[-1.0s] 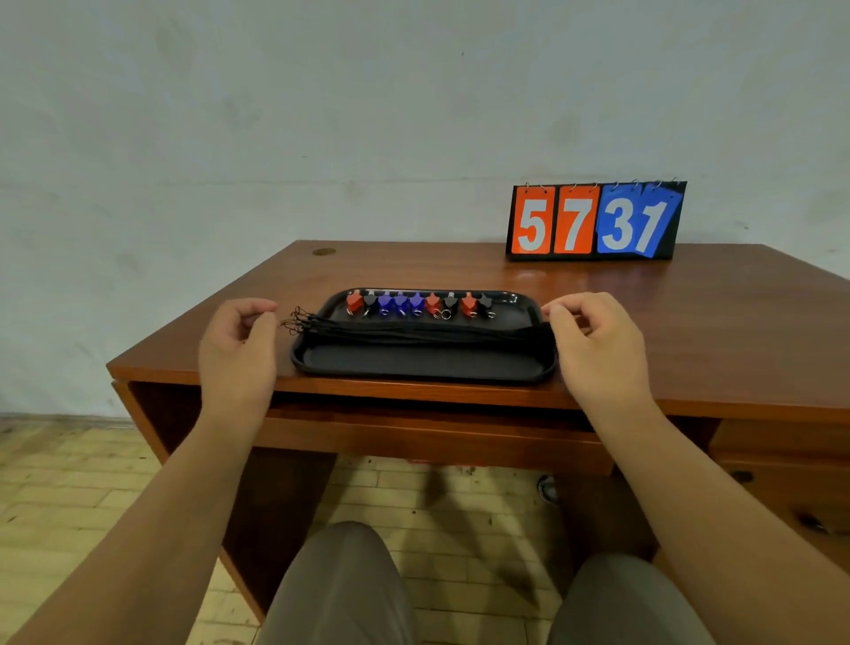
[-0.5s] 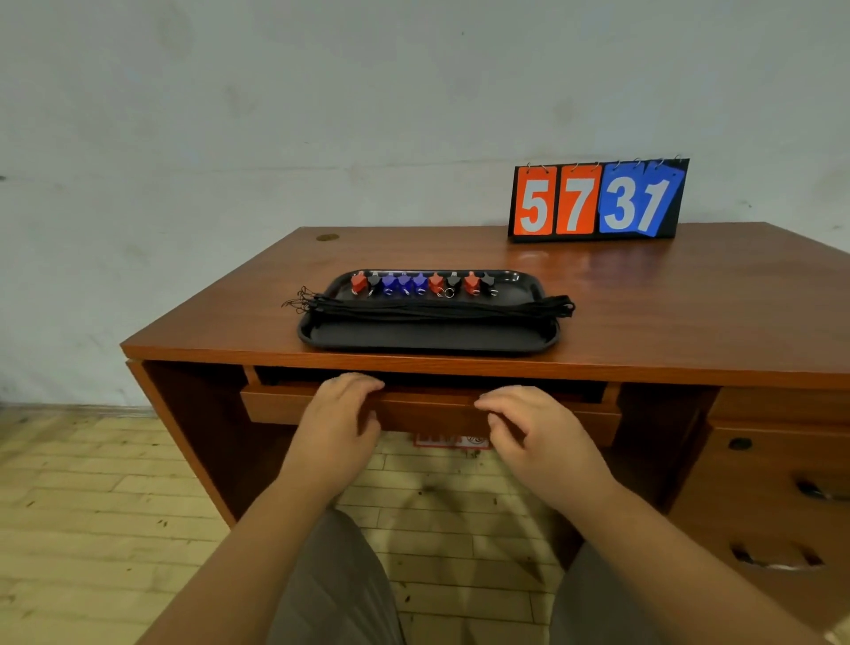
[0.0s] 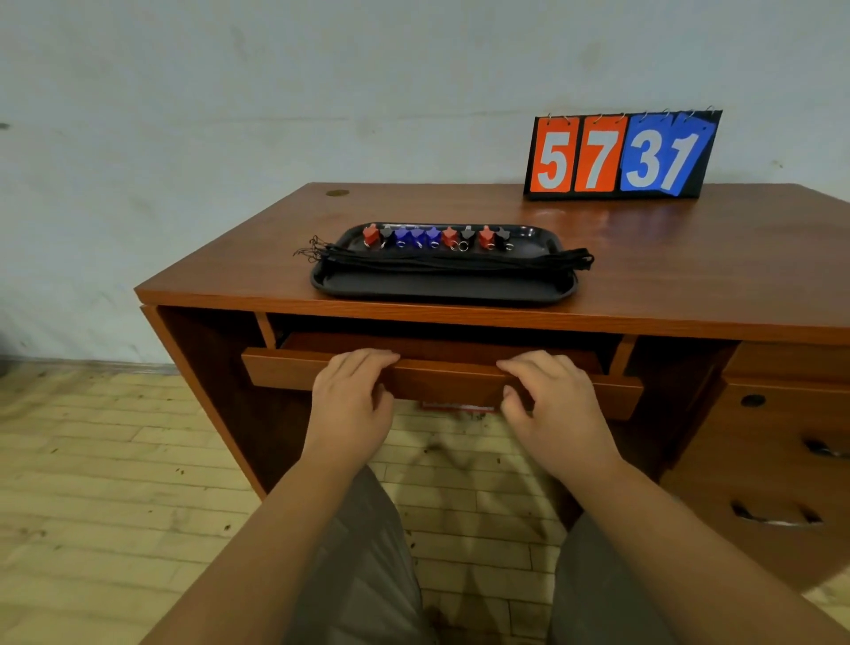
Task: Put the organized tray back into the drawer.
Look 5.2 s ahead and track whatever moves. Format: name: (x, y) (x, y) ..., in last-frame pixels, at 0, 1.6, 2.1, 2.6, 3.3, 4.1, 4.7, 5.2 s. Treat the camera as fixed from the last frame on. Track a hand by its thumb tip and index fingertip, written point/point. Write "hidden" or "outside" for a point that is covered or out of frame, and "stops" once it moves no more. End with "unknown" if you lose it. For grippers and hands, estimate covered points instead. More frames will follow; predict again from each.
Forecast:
black tray with whistles and lanyards: (445, 265) hidden (441, 296) (436, 338) (425, 392) (418, 402) (420, 401) (427, 398)
brown wooden sliding drawer: (440, 380) (430, 493) stops

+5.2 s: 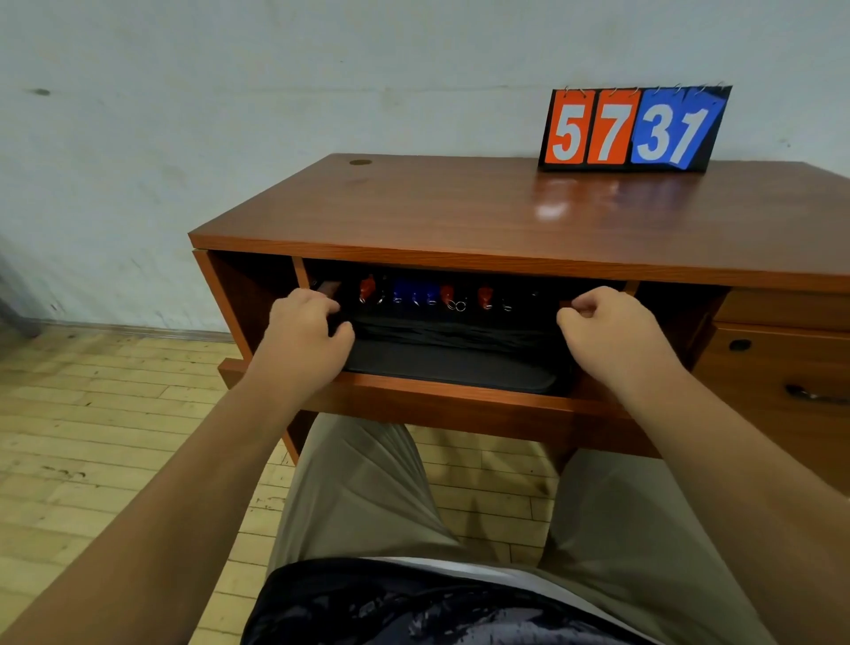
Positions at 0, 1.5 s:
brown wooden sliding drawer: (449, 406) (461, 324)
left hand: (347, 323)/(337, 303) (401, 346)/(428, 295)
right hand: (565, 304)/(575, 294) (497, 352)/(494, 306)

